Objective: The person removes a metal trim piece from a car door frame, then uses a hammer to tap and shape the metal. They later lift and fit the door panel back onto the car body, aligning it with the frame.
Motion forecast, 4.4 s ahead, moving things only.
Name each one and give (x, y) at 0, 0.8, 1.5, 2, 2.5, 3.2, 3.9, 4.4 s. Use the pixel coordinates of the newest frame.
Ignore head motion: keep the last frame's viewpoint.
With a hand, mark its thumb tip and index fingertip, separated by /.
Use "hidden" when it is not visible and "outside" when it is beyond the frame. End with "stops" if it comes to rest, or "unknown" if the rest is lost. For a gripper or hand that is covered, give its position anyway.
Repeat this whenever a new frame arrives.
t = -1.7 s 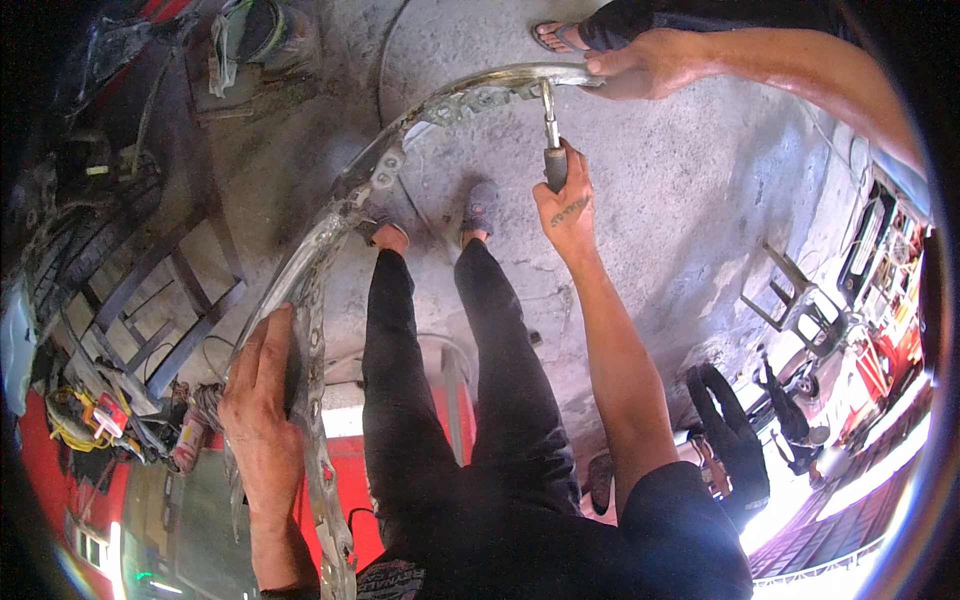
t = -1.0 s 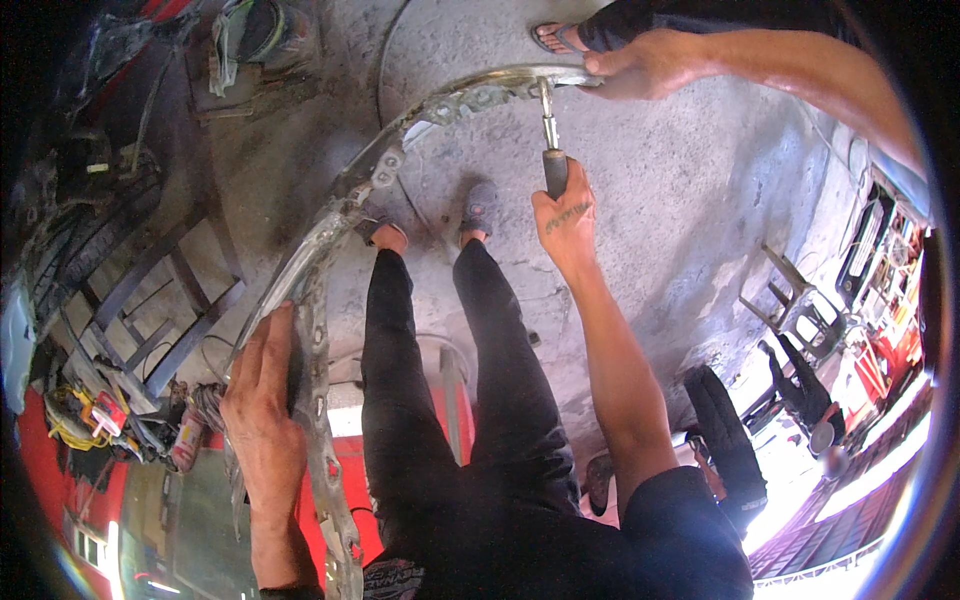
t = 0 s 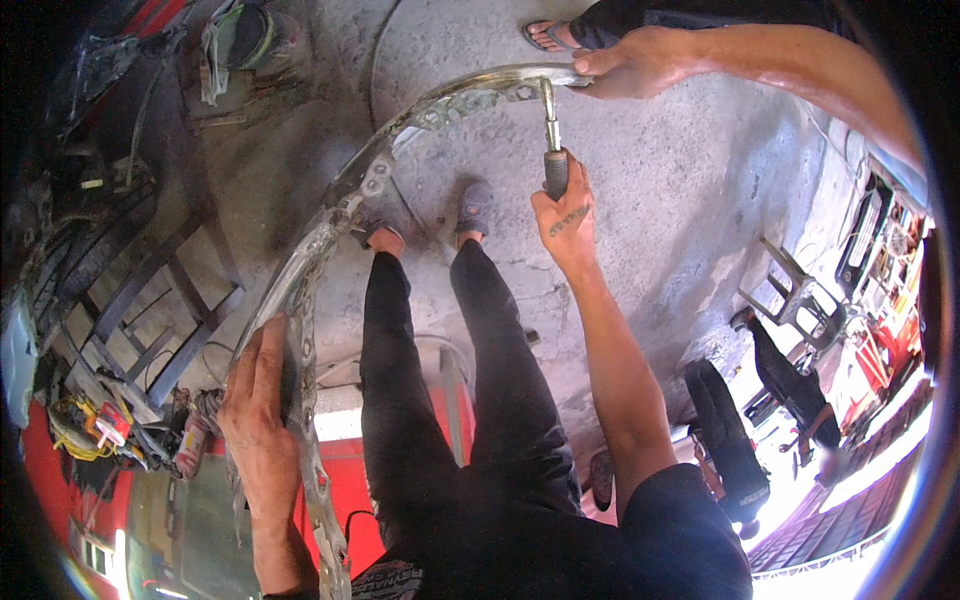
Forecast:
locking pliers with dark grip: (554, 145) (552, 145) (567, 142) (565, 141) (570, 145) (577, 153) (581, 150) (566, 154)
right hand: (545, 194)/(559, 152) (544, 201)/(555, 161) (552, 190)/(567, 152) (552, 189)/(564, 152) (556, 204)/(567, 186) (560, 206)/(573, 171) (567, 208)/(571, 188) (556, 210)/(567, 170)

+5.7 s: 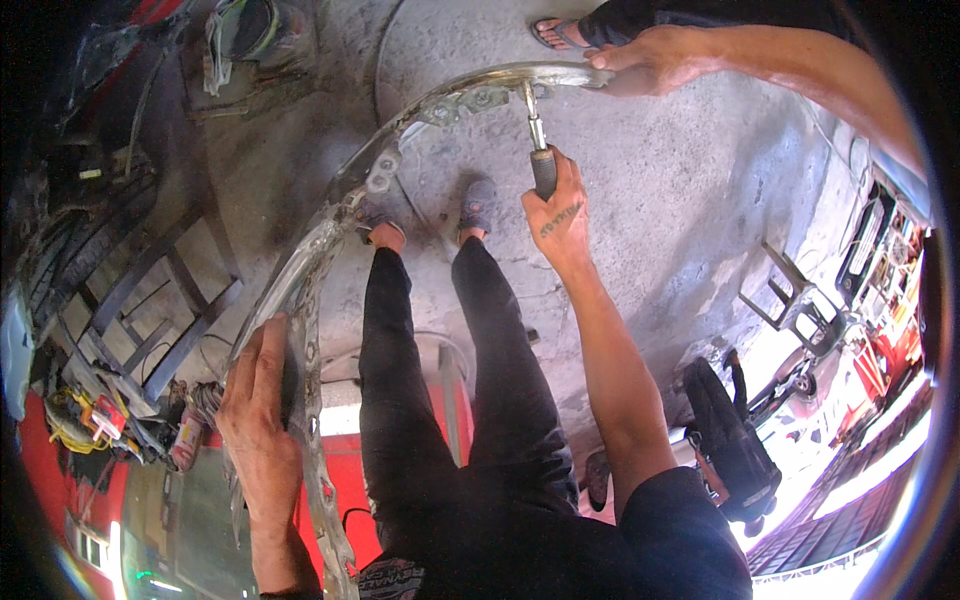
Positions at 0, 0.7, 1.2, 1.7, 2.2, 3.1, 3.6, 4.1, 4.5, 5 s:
locking pliers with dark grip: (538, 145) (538, 149) (531, 152) (526, 146) (524, 142) (525, 144) (529, 145) (511, 145) (508, 145) (503, 146)
left hand: (266, 393)/(277, 319) (274, 396)/(279, 315) (268, 393)/(276, 314) (263, 395)/(272, 314) (262, 396)/(271, 312) (284, 393)/(278, 313) stops
right hand: (537, 193)/(549, 149) (535, 208)/(546, 182) (534, 203)/(547, 156) (528, 193)/(538, 145) (523, 188)/(536, 141) (524, 194)/(533, 166) (528, 201)/(538, 160) (519, 193)/(526, 144) (513, 193)/(521, 152) (511, 206)/(518, 176)

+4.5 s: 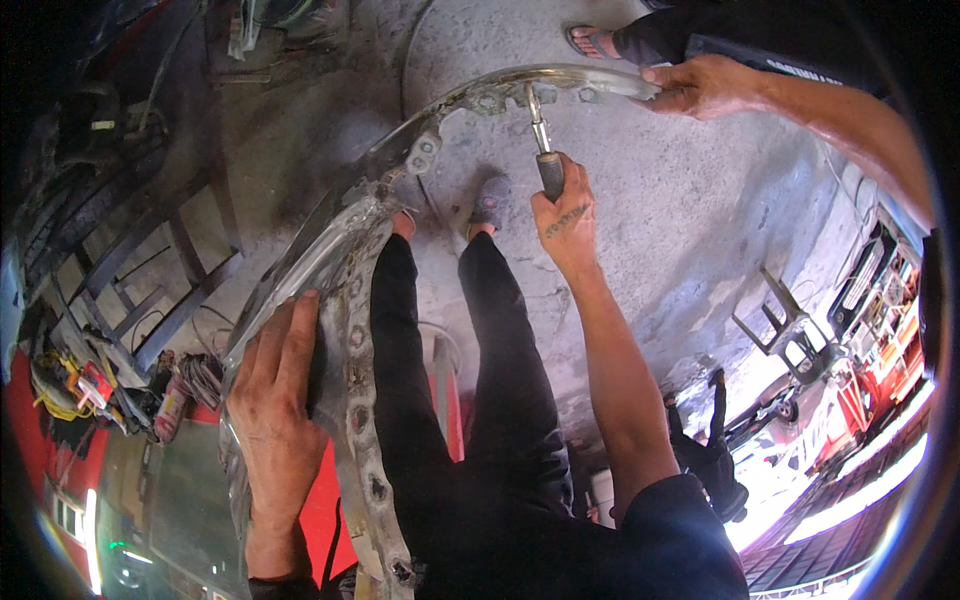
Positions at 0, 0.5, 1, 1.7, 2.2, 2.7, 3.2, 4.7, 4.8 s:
locking pliers with dark grip: (545, 147) (542, 148) (541, 150) (529, 149) (523, 151) (519, 160) (515, 154) (498, 157) (498, 157)
left hand: (302, 378)/(306, 289) (301, 382)/(311, 289) (304, 378)/(310, 291) (301, 374)/(309, 288) (308, 380)/(310, 288) (307, 378)/(310, 292) (309, 383)/(315, 292) (326, 379)/(318, 296) (326, 379)/(317, 296)
right hand: (544, 195)/(556, 156) (544, 208)/(552, 180) (545, 215)/(556, 182) (535, 197)/(545, 150) (528, 209)/(538, 177) (529, 209)/(540, 159) (524, 201)/(532, 156) (514, 203)/(519, 156) (513, 203)/(519, 158)

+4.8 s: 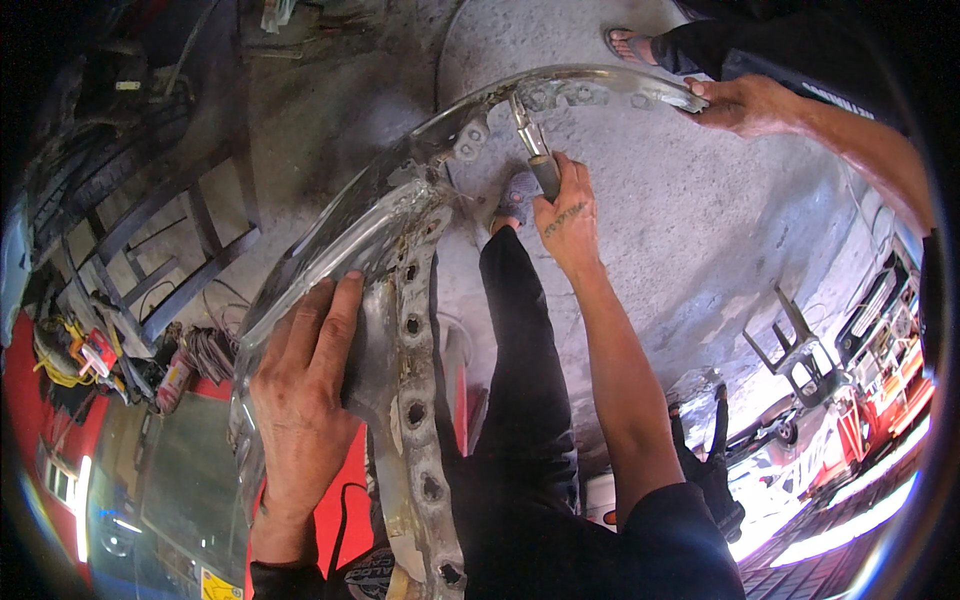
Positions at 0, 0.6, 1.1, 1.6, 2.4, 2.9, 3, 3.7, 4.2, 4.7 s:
curved gray sheet-metal car panel: (414, 207) (415, 211) (408, 186) (377, 152) (310, 123) (336, 131) (348, 132) (416, 153) (380, 159) (379, 154)
locking pliers with dark grip: (537, 150) (531, 157) (520, 170) (512, 286) (502, 273) (508, 275) (507, 278) (560, 149) (570, 120) (571, 112)
left hand: (352, 362)/(352, 274) (339, 364)/(353, 273) (294, 350)/(315, 255) (190, 255)/(175, 236) (136, 225)/(118, 177) (162, 228)/(133, 187) (172, 235)/(146, 202) (270, 283)/(262, 221) (282, 312)/(293, 212) (280, 318)/(291, 215)
right hand: (549, 198)/(558, 154) (536, 213)/(550, 181) (529, 218)/(552, 174) (506, 328)/(501, 319) (496, 310)/(483, 300) (501, 309)/(485, 288) (500, 314)/(484, 292) (567, 206)/(586, 144) (575, 172)/(588, 109) (576, 164)/(590, 103)

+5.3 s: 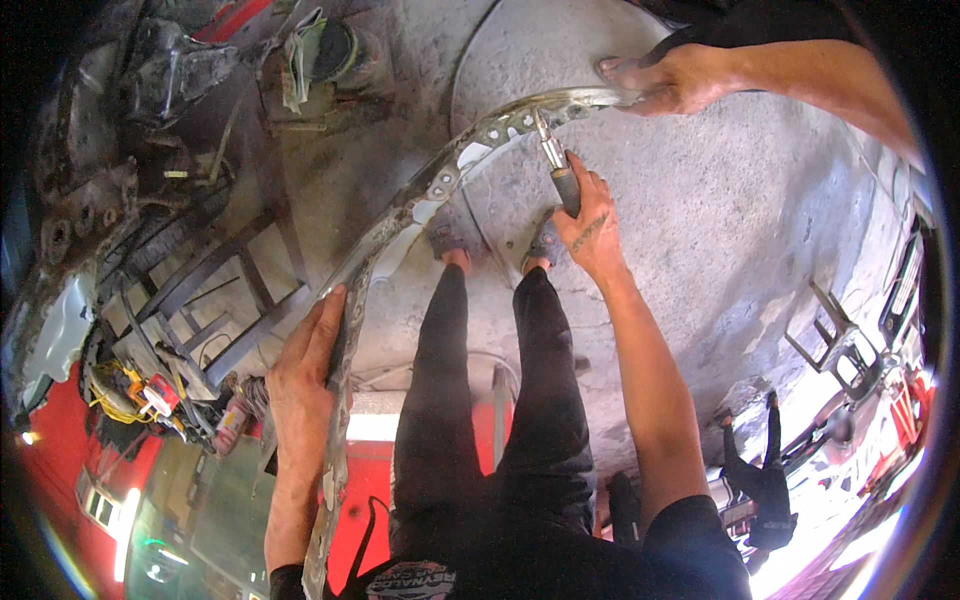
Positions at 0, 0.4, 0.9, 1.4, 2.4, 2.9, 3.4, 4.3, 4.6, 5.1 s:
curved gray sheet-metal car panel: (390, 234) (392, 234) (398, 241) (401, 245) (399, 248) (400, 248) (401, 249) (400, 260) (401, 250) (401, 252)
locking pliers with dark grip: (558, 165) (555, 167) (555, 173) (552, 174) (550, 183) (545, 181) (540, 181) (535, 200) (525, 193) (522, 197)
left hand: (330, 358)/(338, 287) (328, 361)/(341, 291) (343, 374)/(354, 299) (357, 371)/(359, 302) (348, 373)/(358, 302) unknown
right hand: (567, 211)/(573, 157) (564, 214)/(575, 165) (559, 234)/(577, 185) (553, 237)/(575, 190) (568, 231)/(574, 176) (560, 228)/(568, 178) (556, 232)/(559, 194) (552, 243)/(553, 196) (539, 239)/(536, 199) (541, 245)/(533, 188)

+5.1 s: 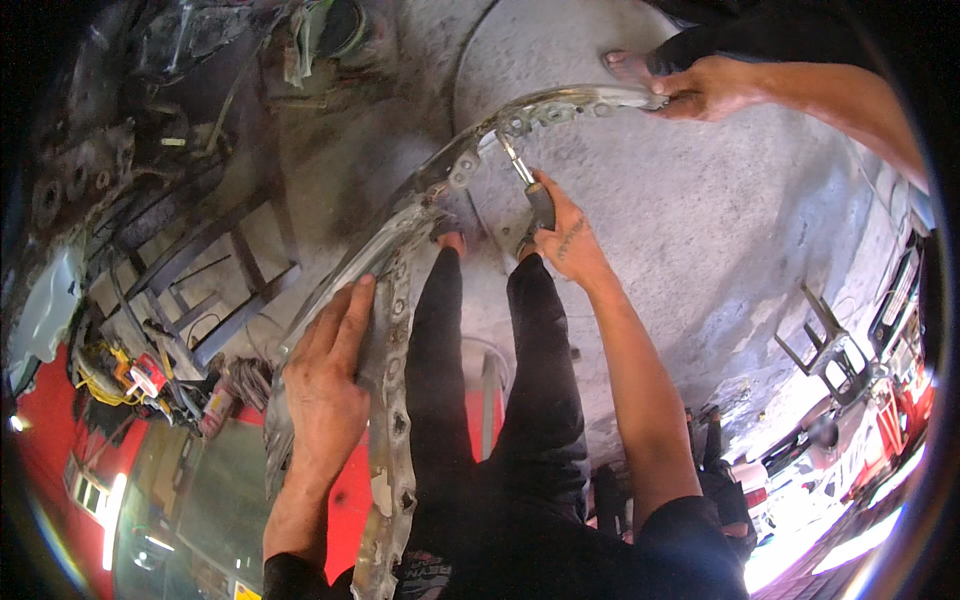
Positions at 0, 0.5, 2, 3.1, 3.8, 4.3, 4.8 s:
locking pliers with dark grip: (530, 180) (537, 172) hidden (536, 170) (522, 176) (533, 180) (558, 230)
right hand: (547, 229)/(540, 171) (560, 218)/(555, 158) unknown

